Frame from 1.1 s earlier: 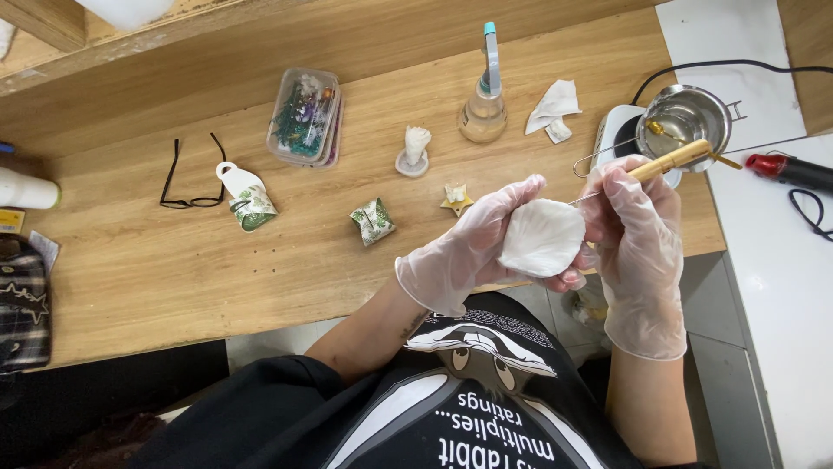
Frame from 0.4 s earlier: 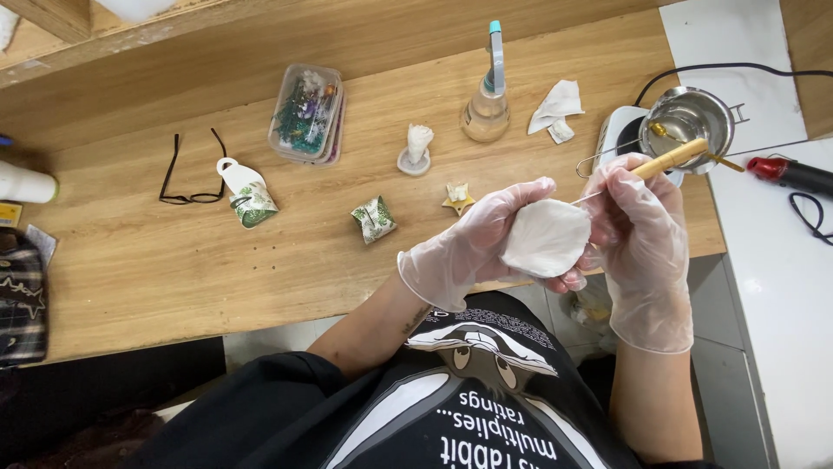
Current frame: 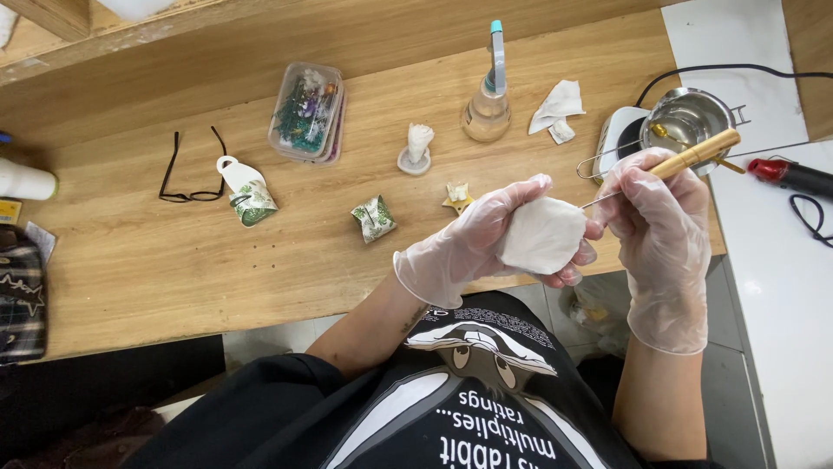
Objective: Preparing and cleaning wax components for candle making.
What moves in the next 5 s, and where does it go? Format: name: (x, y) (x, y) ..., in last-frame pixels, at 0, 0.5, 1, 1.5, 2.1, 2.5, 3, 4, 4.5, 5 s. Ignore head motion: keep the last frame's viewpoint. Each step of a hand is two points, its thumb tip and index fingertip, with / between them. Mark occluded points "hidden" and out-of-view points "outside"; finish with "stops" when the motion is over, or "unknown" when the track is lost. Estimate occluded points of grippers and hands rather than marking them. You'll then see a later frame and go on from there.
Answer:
white petal-shaped mold with wax: (543, 236) (540, 228) (538, 220) (529, 201) (499, 180) (499, 183) (495, 182) (501, 186) (501, 188) (439, 194)
wooden-handled needle tool: (661, 169) (651, 171) (646, 173) (639, 176) (591, 220) (590, 223) (595, 232) (577, 249) (557, 255) (495, 250)
left hand: (541, 175)/(595, 232) (534, 168)/(585, 217) (525, 164)/(579, 199) (501, 153)/(567, 165) (460, 150)/(507, 137) (458, 149)/(505, 138) (456, 150)/(500, 138) (460, 155)/(505, 147) (460, 158)/(502, 150) (396, 180)/(422, 167)
right hand: (633, 172)/(625, 178) (623, 177)/(616, 184) (620, 176)/(616, 182) (611, 176)/(607, 180) (576, 207)/(572, 211) (579, 211)/(576, 218) (587, 218)/(588, 222) (558, 232)/(566, 234) (530, 237)/(547, 240) (469, 239)/(480, 239)

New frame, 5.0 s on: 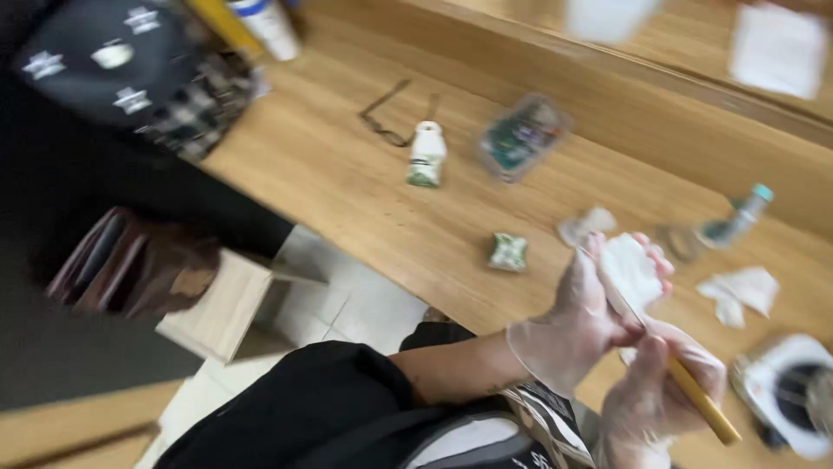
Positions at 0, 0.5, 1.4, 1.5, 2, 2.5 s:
white petal-shaped mold with wax: (629, 272) (418, 194) (443, 206) (488, 219) (641, 277) (675, 273)
wooden-handled needle tool: (674, 367) (456, 239) (448, 281) (485, 301) (622, 387) (662, 389)
left hand: (595, 231)/(635, 240) (387, 185)/(409, 172) (407, 174)/(450, 168) (456, 182)/(499, 181) (613, 241)/(658, 238) (648, 226)/(700, 233)
right hand: (656, 339)/(660, 345) (443, 239)/(454, 233) (430, 259)/(441, 255) (468, 270)/(479, 269) (620, 347)/(630, 355) (657, 347)/(671, 359)

